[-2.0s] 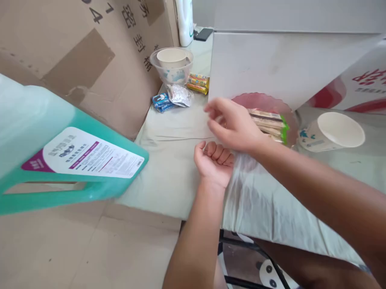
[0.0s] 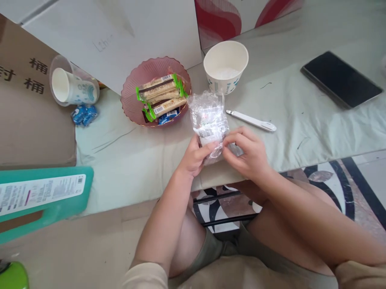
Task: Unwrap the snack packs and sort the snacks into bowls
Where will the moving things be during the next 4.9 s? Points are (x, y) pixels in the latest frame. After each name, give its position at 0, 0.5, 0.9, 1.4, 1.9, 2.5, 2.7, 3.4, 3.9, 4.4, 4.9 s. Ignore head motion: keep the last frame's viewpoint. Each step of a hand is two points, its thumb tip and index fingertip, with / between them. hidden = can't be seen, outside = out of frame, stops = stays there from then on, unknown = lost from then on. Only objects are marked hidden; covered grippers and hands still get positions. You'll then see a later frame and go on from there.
white utility knife: (252, 121) (252, 121) (252, 121) (248, 119) (244, 122) (235, 131) (237, 129) (229, 141) (229, 142) (228, 147) (210, 151)
clear plastic wrap: (209, 124) (224, 128) (236, 153) (215, 128) (217, 126) (219, 124) (220, 123) (213, 118) (208, 124) (218, 127) (185, 129)
white snack packets: (210, 132) (221, 139) (227, 150) (213, 123) (215, 122) (217, 121) (218, 120) (211, 116) (206, 121) (215, 126) (174, 122)
left hand: (222, 142)/(214, 132) (227, 162)/(223, 137) (231, 162)/(224, 122) (219, 141)/(215, 129) unknown
right hand: (225, 147)/(222, 149) (239, 128)/(239, 120) (231, 135)/(223, 133) (239, 130)/(233, 121) (234, 129)/(235, 123) (222, 134)/(221, 136) (223, 133)/(222, 136) (227, 143)/(214, 126) (226, 139)/(221, 143) (224, 135)/(220, 156) (210, 155)/(217, 168)

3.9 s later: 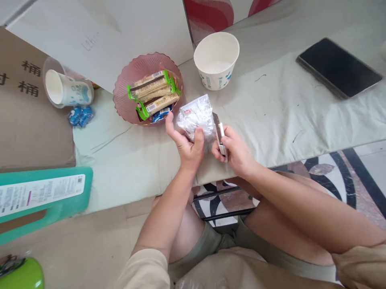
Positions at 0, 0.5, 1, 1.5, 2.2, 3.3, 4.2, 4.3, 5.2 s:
white utility knife: (221, 138) (219, 143) (202, 148) (239, 118) (244, 112) stops
clear plastic wrap: (196, 120) (206, 123) (174, 126) (186, 132) (210, 144) (201, 159) (199, 168) (205, 168) hidden
white snack packets: (195, 118) (206, 122) (164, 120) (176, 124) (207, 141) (201, 142) (192, 150) (191, 145) (187, 142)
left hand: (199, 131)/(176, 112) (208, 135)/(196, 121) (164, 132)/(158, 120) (173, 136)/(168, 119) (204, 141)/(191, 125) (173, 189)/(177, 197) (175, 156)/(177, 151) (186, 149)/(185, 137) unknown
right hand: (216, 135)/(212, 139) (212, 132)/(211, 152) (201, 152)/(209, 164) (235, 125)/(234, 126) (235, 148)/(217, 140) (225, 164)/(221, 170) (204, 157)/(191, 149) (201, 152)/(188, 136) (199, 148)/(177, 122)

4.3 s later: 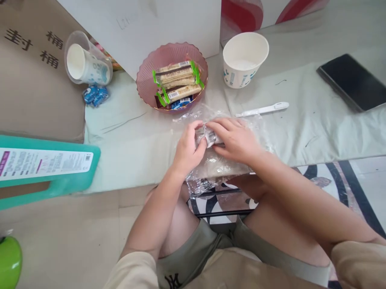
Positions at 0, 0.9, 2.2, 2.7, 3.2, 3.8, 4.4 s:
clear plastic wrap: (218, 159) hidden (215, 146) (216, 146) (218, 146) (218, 145) (216, 149)
white snack packets: (208, 136) (214, 128) (129, 75) hidden hidden (145, 89) (148, 84)
right hand: (216, 144)/(205, 127) (221, 136)/(206, 107) (134, 89)/(125, 79) unknown

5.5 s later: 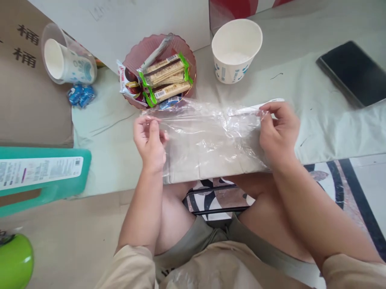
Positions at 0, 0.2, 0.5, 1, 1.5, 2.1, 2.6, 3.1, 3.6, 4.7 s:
clear plastic wrap: (212, 138) (212, 139) (209, 144) (207, 151) (204, 157) (204, 162) (218, 164) (217, 168) (209, 146) (230, 152)
left hand: (158, 118)/(153, 122) (161, 130)/(154, 120) (169, 129)/(162, 130) (166, 128)/(157, 133) (169, 147)/(159, 150) (163, 146)/(177, 146) (191, 157)/(198, 140) (194, 160)/(194, 145) (149, 120)/(175, 116) (205, 147)/(216, 151)
right hand: (257, 113)/(251, 110) (251, 114)/(246, 107) (251, 119)/(255, 115) (250, 134)/(253, 131) (250, 145)/(243, 148) (233, 148)/(223, 145) (245, 160)/(245, 167) (217, 153)/(211, 141) (214, 135)/(223, 132) (235, 140)/(249, 137)

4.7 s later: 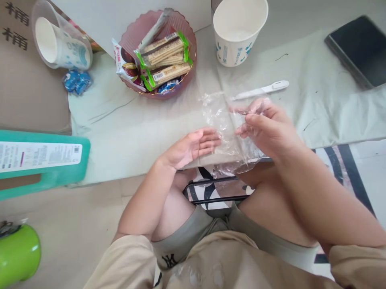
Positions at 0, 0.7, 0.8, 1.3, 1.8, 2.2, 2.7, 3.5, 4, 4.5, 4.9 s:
clear plastic wrap: (230, 132) (214, 134) (215, 134) (215, 123) (216, 136) (210, 139) (215, 139) (216, 122) (217, 123) (218, 123) (221, 126)
left hand: (204, 128)/(216, 135) (208, 130)/(209, 122) (204, 127)/(207, 123) (196, 126)/(199, 128) (191, 126)/(201, 124) (189, 117)/(191, 111) (195, 128)/(187, 101) (201, 120)/(193, 105) (208, 133)/(205, 130) (201, 126)/(206, 120) (201, 121)/(201, 127)
right hand: (235, 117)/(250, 118) (230, 124)/(224, 122) (232, 120)/(227, 122) (238, 120)/(234, 124) (239, 126)/(232, 127) (239, 137)/(225, 143) (234, 131)/(237, 100) (229, 120)/(239, 101) (229, 122)/(237, 100) (227, 122)/(228, 121) (244, 112)/(238, 124)

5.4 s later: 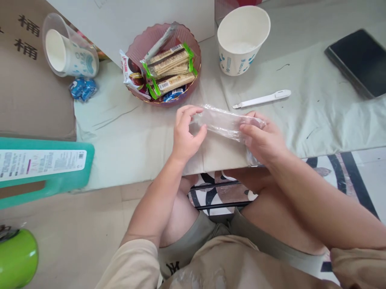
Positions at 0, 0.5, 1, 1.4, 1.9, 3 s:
clear plastic wrap: (224, 123) (229, 128) (228, 123) (226, 129) (218, 130) hidden
left hand: (207, 126)/(200, 119) (229, 129)/(234, 120) (229, 128)/(224, 120) (224, 128)/(218, 121) (213, 113)/(211, 117) (246, 36)/(253, 13)
right hand: (236, 125)/(247, 127) (226, 135)/(224, 135) (232, 129)/(239, 113) (229, 126)/(233, 125) (227, 122)/(231, 126) (286, 86)/(273, 101)

